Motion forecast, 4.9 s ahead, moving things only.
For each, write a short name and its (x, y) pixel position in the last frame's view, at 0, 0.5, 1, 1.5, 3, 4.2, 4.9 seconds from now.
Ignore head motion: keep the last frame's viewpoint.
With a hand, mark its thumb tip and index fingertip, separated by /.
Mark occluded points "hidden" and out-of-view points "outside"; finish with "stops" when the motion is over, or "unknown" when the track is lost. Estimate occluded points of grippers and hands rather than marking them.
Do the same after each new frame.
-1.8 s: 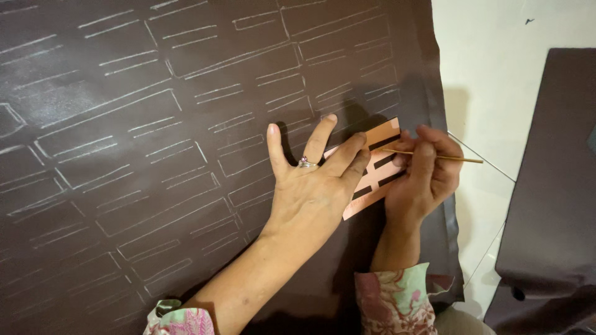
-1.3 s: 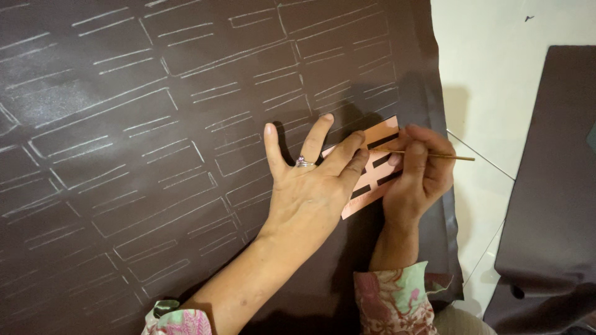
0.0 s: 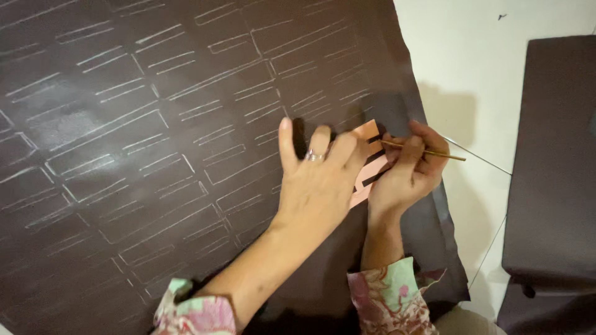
pink slotted card stencil: (364, 166) (357, 175) stops
thin gold marking pen: (423, 151) (430, 141) (417, 139) (424, 144) (418, 179) (424, 174) (410, 182)
left hand: (350, 170)/(361, 139) (347, 155)/(368, 127) (344, 161)/(372, 126) (344, 160)/(371, 127) (343, 168)/(369, 131) (345, 170)/(371, 134) (345, 171)/(368, 141)
right hand: (418, 135)/(416, 126) (426, 130)/(430, 116) (411, 126)/(410, 116) (420, 130)/(417, 120) (410, 170)/(411, 164) (417, 162)/(419, 155) (401, 172)/(404, 166)

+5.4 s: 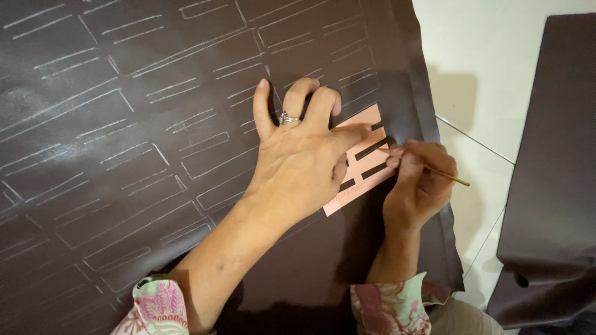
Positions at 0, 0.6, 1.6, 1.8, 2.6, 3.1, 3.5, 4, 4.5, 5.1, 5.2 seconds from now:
thin gold marking pen: (424, 166) (433, 162) (398, 184) (379, 190) (370, 194) (396, 180) (396, 180) (375, 192) (368, 199) (370, 191) (371, 191)
left hand: (340, 156)/(365, 138) (340, 157)/(363, 137) (336, 160)/(361, 135) (334, 161)/(361, 135) (337, 162)/(357, 143) (333, 150)/(358, 145) (323, 165)/(358, 145) (331, 160)/(359, 140) (335, 169)/(357, 142) (335, 172)/(357, 144) (330, 170)/(357, 143)
right hand: (414, 152)/(412, 151) (426, 146)/(427, 140) (383, 170)/(380, 165) (362, 176)/(361, 172) (346, 179)/(347, 177) (383, 163)/(385, 160) (382, 163)/(381, 160) (356, 177)/(355, 173) (345, 188)/(344, 183) (348, 180)/(346, 176) (345, 178)/(347, 175)

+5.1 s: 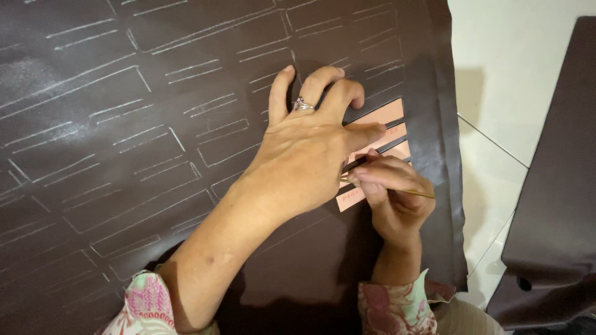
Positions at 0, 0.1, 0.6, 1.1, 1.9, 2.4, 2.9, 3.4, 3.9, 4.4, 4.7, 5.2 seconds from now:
thin gold marking pen: (387, 187) (388, 187) (411, 177) (417, 181) (390, 208) (392, 208) (390, 206) (393, 206) (399, 203) (407, 201) stops
left hand: (352, 165)/(378, 137) (347, 163)/(377, 136) (341, 152)/(379, 139) (353, 153)/(377, 132) (365, 166)/(384, 134) (359, 181)/(377, 139) (357, 175)/(380, 135) (358, 168)/(379, 135) (362, 165)/(379, 136) (348, 160)/(383, 145) (361, 176)/(374, 162) (368, 184)/(372, 165)
right hand: (365, 174)/(364, 170) (362, 172)/(364, 169) (397, 157)/(395, 153) (406, 173)/(406, 168) (377, 185)/(372, 185) (378, 187)/(375, 183) (379, 187)/(376, 183) (383, 186)/(379, 182) (394, 183)/(390, 178) (403, 183)/(399, 176) (401, 177)/(398, 174) (398, 182)/(393, 180)

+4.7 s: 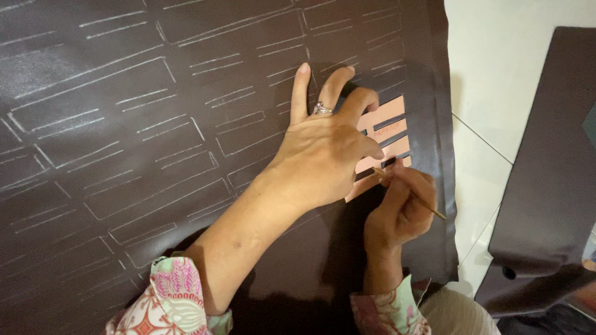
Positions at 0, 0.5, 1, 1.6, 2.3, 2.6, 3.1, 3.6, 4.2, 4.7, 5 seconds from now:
thin gold marking pen: (409, 194) (409, 197) (396, 202) (395, 200) (392, 203) (390, 205) (382, 218) (386, 218) (394, 214) (413, 208) (419, 206)
left hand: (366, 170)/(378, 157) (372, 178)/(376, 160) (359, 182)/(377, 160) (358, 188)/(377, 157) (357, 188)/(375, 157) (352, 178)/(376, 156) (350, 178)/(374, 158) (360, 183)/(372, 160) (373, 186)/(370, 162) (370, 181)/(369, 162) (355, 181)/(366, 162)
right hand: (402, 172)/(400, 169) (400, 177)/(395, 175) (379, 184)/(379, 185) (373, 186)/(377, 185) (372, 186)/(373, 188) (370, 188)/(368, 189) (369, 200)/(367, 202) (377, 203)/(375, 204) (390, 199)/(385, 198) (411, 193)/(411, 190) (416, 192)/(420, 188)

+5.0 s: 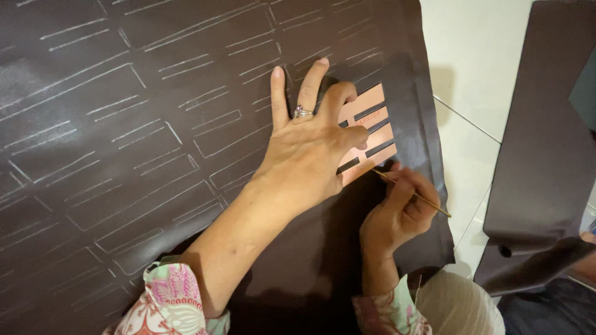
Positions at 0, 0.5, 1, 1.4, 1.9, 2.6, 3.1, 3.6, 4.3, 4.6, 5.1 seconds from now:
thin gold marking pen: (412, 193) (418, 186) (433, 178) (434, 176) (441, 161) (434, 173) (436, 172) (412, 177) (427, 170) (430, 167) (409, 176)
right hand: (408, 179)/(411, 175) (417, 174)/(420, 167) (430, 164)/(434, 156) (434, 164)/(439, 157) (444, 147)/(446, 143) (431, 158)/(429, 152) (433, 155)/(430, 152) (401, 162)/(399, 167) (421, 154)/(421, 153) (425, 152)/(423, 152) (400, 168)/(399, 167)

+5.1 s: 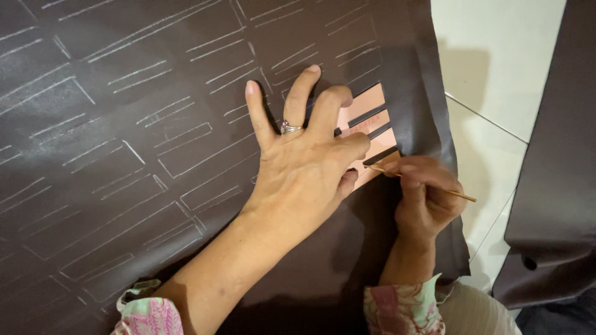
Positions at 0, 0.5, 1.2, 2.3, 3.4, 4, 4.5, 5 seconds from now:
pink slotted card stencil: (362, 135) (361, 134) (361, 133) (357, 138) (354, 137) (319, 111) (269, 32) (243, 32)
thin gold marking pen: (421, 182) (421, 180) (433, 175) (438, 161) (483, 169) (482, 167) (479, 166) (440, 163)
left hand: (350, 172)/(353, 159) (350, 173)/(352, 161) (349, 174)/(351, 157) (361, 167)/(380, 148) (369, 181)/(385, 119) (321, 131)/(328, 40) (194, 30)/(191, 12) (154, 29)/(162, 18)
right hand: (410, 172)/(409, 171) (408, 165)/(406, 167) (425, 156)/(423, 158) (436, 149)/(440, 141) (491, 163)/(496, 151) (493, 163)/(496, 151) (489, 161)/(492, 147) (440, 153)/(443, 141)

